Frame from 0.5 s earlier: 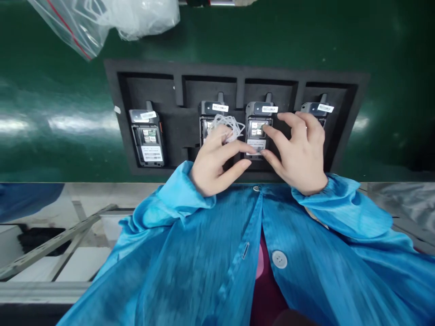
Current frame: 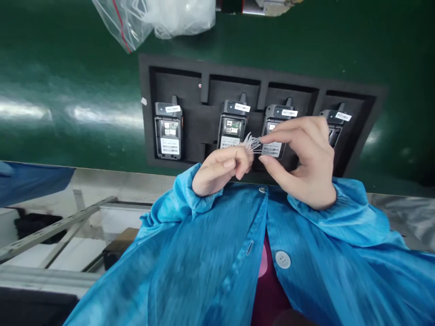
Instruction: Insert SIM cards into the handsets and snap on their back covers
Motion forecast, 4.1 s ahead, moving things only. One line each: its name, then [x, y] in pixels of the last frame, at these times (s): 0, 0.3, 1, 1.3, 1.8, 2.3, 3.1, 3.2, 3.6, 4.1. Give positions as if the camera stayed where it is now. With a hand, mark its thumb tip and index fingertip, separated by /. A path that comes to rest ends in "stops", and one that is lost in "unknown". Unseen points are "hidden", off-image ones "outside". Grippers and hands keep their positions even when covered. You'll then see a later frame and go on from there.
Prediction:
bunch of white gasket rings: [251, 143] [240, 138] [169, 114] [200, 124] [202, 126] [204, 128] [205, 130] [205, 129] [202, 120] [204, 119]
white gasket ring: hidden [250, 151] [228, 126] stops
left hand: [235, 160]/[238, 178] [229, 154]/[245, 162] [197, 136]/[211, 136] [217, 151]/[231, 135] [219, 150]/[227, 133] [221, 151]/[229, 134] [223, 152]/[230, 133] [222, 152]/[228, 134] [227, 147]/[226, 122] [228, 147]/[229, 119]
right hand: [263, 157]/[264, 144] [257, 154]/[257, 153] [234, 126]/[238, 128] [239, 121]/[242, 125] [239, 122]/[242, 125] [237, 122]/[243, 126] [251, 147]/[239, 137] [250, 151]/[238, 138] [242, 147]/[239, 123] [239, 150]/[240, 122]

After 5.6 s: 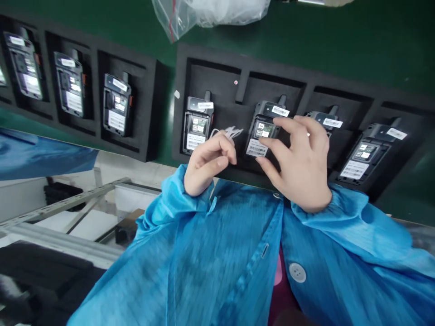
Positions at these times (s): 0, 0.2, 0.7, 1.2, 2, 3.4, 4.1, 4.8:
bunch of white gasket rings: hidden [232, 143] [222, 156] [218, 139] [206, 127] [237, 136] [221, 136] [180, 142]
white gasket ring: hidden hidden [236, 154] [245, 161] [312, 192] [272, 154] [256, 155] [211, 129]
right hand: [260, 159]/[263, 141] [252, 153]/[251, 136] [245, 160]/[245, 158] [261, 176]/[259, 172] [302, 185]/[304, 186] [286, 156]/[281, 154] [264, 154]/[266, 152] [215, 128]/[220, 129]

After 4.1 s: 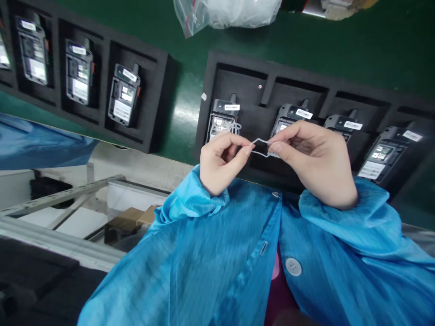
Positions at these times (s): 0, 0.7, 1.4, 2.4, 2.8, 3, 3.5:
bunch of white gasket rings: [228, 129] [186, 135] [190, 138] [190, 135] [189, 129] [193, 123] [192, 123]
white gasket ring: [261, 148] [217, 125] [218, 127] stops
left hand: [254, 149]/[253, 149] [202, 147]/[212, 134] [206, 151]/[215, 137] [207, 148]/[215, 132] [210, 147]/[215, 125] [215, 142]/[218, 120] [214, 141]/[217, 118]
right hand: [269, 146]/[270, 145] [221, 123]/[225, 125] [225, 120]/[228, 122] [238, 147]/[226, 134] [235, 146]/[229, 129] [237, 143]/[227, 123] [236, 141]/[227, 122]

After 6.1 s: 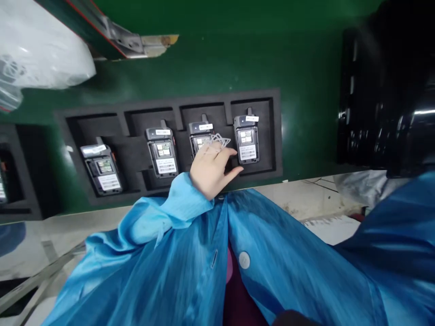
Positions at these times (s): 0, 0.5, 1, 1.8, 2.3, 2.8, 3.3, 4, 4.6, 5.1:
bunch of white gasket rings: [217, 143] [223, 139] [223, 139] [227, 143] [222, 146] [220, 157] [225, 166] hidden hidden [319, 264]
black back cover: hidden [266, 135] [249, 142] [249, 146] [248, 142] stops
glossy black plastic tray: [394, 91] [394, 91] [394, 91] [394, 91] [394, 91] outside outside [325, 159] [403, 294] outside
left hand: [240, 166]/[234, 153] [245, 165]/[234, 148] [243, 163]/[234, 145] [244, 164]/[241, 139] [242, 168]/[241, 143] [234, 180]/[240, 168] [239, 188]/[245, 177] [327, 210]/[319, 209] outside/[314, 307] [319, 290]/[322, 274]

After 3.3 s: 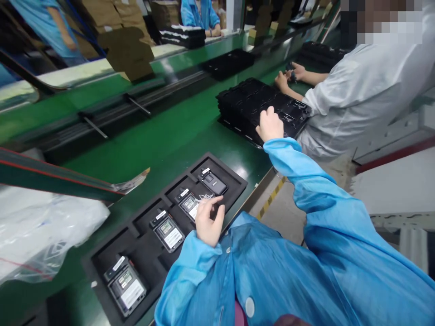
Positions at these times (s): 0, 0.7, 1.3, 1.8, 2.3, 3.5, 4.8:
bunch of white gasket rings: [205, 199] hidden hidden [312, 208] [304, 201] [281, 193] [173, 220]
glossy black plastic tray: [264, 107] [253, 157] [388, 181] outside outside hidden hidden
left hand: [223, 205]/[222, 197] [231, 171]/[244, 175] [370, 258]/[352, 244] [332, 225]/[331, 216] [321, 217]/[319, 209] [299, 205]/[301, 201] [203, 219]/[188, 214]

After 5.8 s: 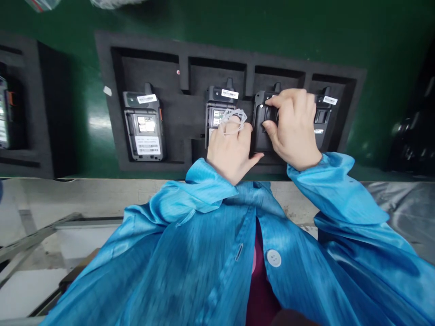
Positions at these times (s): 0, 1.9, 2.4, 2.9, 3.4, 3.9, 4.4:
bunch of white gasket rings: [233, 120] [261, 124] [260, 129] [175, 125] [180, 121] [182, 122] [185, 124]
black back cover: hidden hidden hidden [288, 92] [221, 123] [218, 127] [218, 128]
left hand: [256, 151]/[247, 131] [263, 150]/[268, 137] [265, 153]/[270, 139] [218, 155]/[205, 124] [217, 154]/[203, 125] [217, 154]/[202, 128] [216, 154]/[203, 120]

